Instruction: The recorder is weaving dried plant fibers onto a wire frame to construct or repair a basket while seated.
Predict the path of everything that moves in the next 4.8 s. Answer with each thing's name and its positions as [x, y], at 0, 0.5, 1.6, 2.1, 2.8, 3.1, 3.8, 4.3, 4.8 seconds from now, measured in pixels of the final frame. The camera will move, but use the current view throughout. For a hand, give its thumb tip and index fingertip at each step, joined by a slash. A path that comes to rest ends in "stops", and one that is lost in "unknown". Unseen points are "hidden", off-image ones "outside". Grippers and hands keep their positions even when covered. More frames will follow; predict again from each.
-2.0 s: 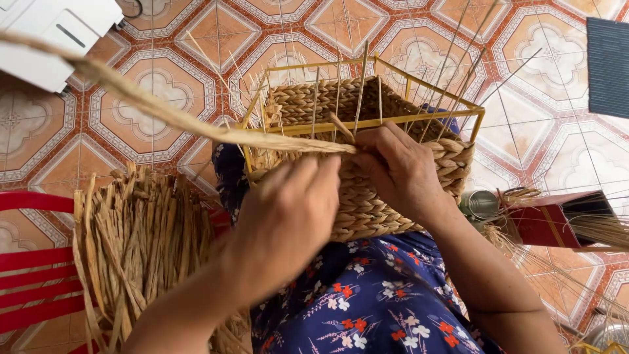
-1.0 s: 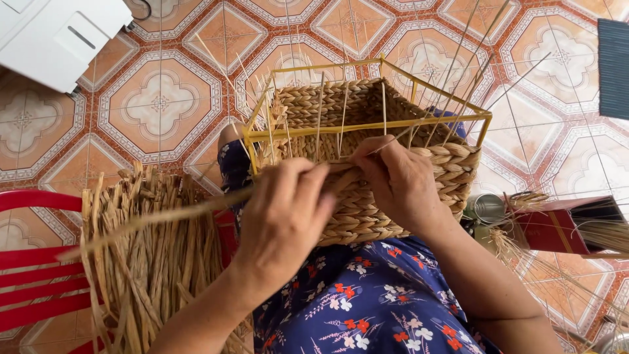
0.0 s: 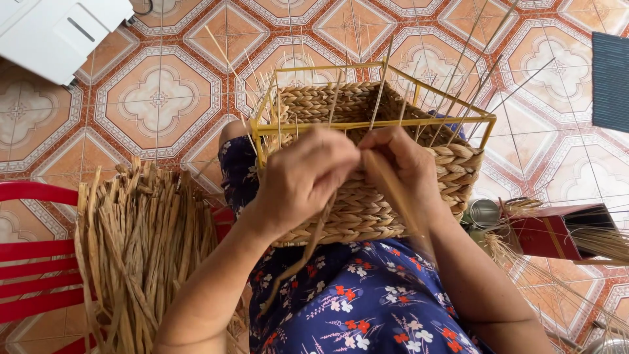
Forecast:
long dried fiber strand: [393, 192] [276, 163] [286, 163] [218, 243] [217, 219] [201, 203] [273, 265] [235, 175] [138, 204]
left hand: [356, 161]/[355, 154] [333, 175]/[344, 154] [266, 168]/[290, 169] [333, 187]/[332, 181] [316, 206]/[297, 157] [288, 187]/[290, 166] [314, 180]/[310, 178] [296, 197]/[274, 162] [265, 178]/[258, 168]
right hand: [360, 155]/[367, 148] [352, 159]/[345, 146] [335, 167]/[337, 156] [344, 160]/[342, 151] [332, 152]/[340, 154] [324, 170]/[324, 155] [315, 158]/[315, 147] [306, 157]/[308, 150] [284, 176]/[281, 159]

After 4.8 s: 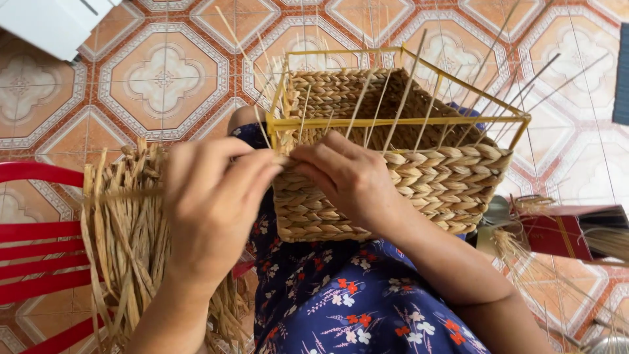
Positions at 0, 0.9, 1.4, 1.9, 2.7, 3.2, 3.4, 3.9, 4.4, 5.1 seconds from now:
woven basket with yellow wire frame: [388, 152] [390, 147] [388, 148] [390, 150] [380, 148] [379, 144] [376, 144] [383, 154] [415, 145] [388, 158]
long dried fiber strand: [147, 193] [173, 193] [164, 206] [226, 249] [250, 211] [235, 217] [233, 212] [226, 204] [271, 176] [235, 209]
left hand: [281, 170]/[274, 160] [286, 187]/[277, 154] [279, 197]/[261, 156] [277, 179]/[271, 168] [254, 143]/[261, 138] [239, 144]/[244, 141] [235, 146]/[239, 143] [232, 147]/[244, 142] [266, 158]/[267, 133] [214, 170]/[215, 169]
right hand: [300, 169]/[298, 151] [303, 145]/[301, 137] [300, 154]/[305, 143] [287, 159]/[289, 147] [293, 204]/[274, 165] unknown

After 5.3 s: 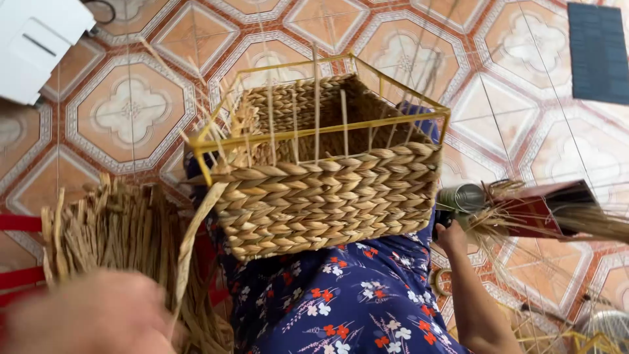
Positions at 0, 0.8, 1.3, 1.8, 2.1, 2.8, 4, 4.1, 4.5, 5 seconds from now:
black-handled scissors: hidden hidden [620, 175] [338, 156] [348, 189] [383, 188] [394, 183] [394, 182] [381, 179] [380, 178]
thin bamboo stick: [316, 103] [316, 103] [316, 103] [316, 103] [316, 103] [316, 103] [316, 103] [316, 103] [328, 90] [323, 92]
left hand: [83, 244]/[73, 240] [324, 175]/[339, 165] [310, 197]/[316, 187] [266, 178]/[343, 174] [360, 231]/[354, 182] [313, 137]/[297, 112] [308, 113]/[297, 115] [312, 111]/[301, 112] [329, 124]/[321, 124] [326, 125]/[318, 127]
right hand: [438, 224]/[449, 226] [474, 213]/[473, 213] [610, 243]/[597, 243] [389, 248]/[397, 239] [367, 256]/[381, 183] [386, 231]/[386, 173] [407, 219]/[400, 169] [408, 218]/[403, 169] [399, 216]/[386, 167] [390, 217]/[390, 166]

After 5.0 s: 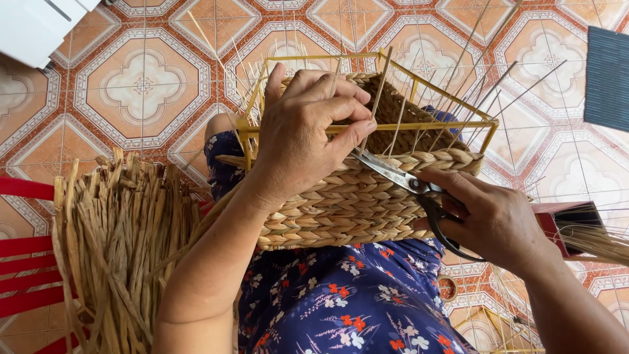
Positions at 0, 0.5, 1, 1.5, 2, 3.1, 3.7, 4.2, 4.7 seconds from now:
black-handled scissors: [414, 184] [413, 182] [416, 185] [411, 185] [458, 196] [481, 190] [465, 181] [468, 195] [454, 192]
thin bamboo stick: [379, 92] [384, 96] [384, 97] [377, 94] [380, 86] [414, 66] hidden hidden hidden
left hand: [373, 126]/[364, 127] [375, 131]/[365, 131] [375, 133]/[366, 133] [372, 125]/[362, 128] [373, 106]/[372, 101] [368, 75]/[377, 75] [451, 131]/[433, 125] [369, 95]/[381, 85] [368, 162]/[378, 159]
right hand: [419, 225]/[426, 173] [428, 217]/[425, 171] [431, 222]/[427, 174] [428, 219]/[421, 174] [450, 233]/[464, 186] [477, 231]/[490, 184] [463, 218]/[477, 174] [472, 236]/[480, 186] [467, 225]/[463, 178]

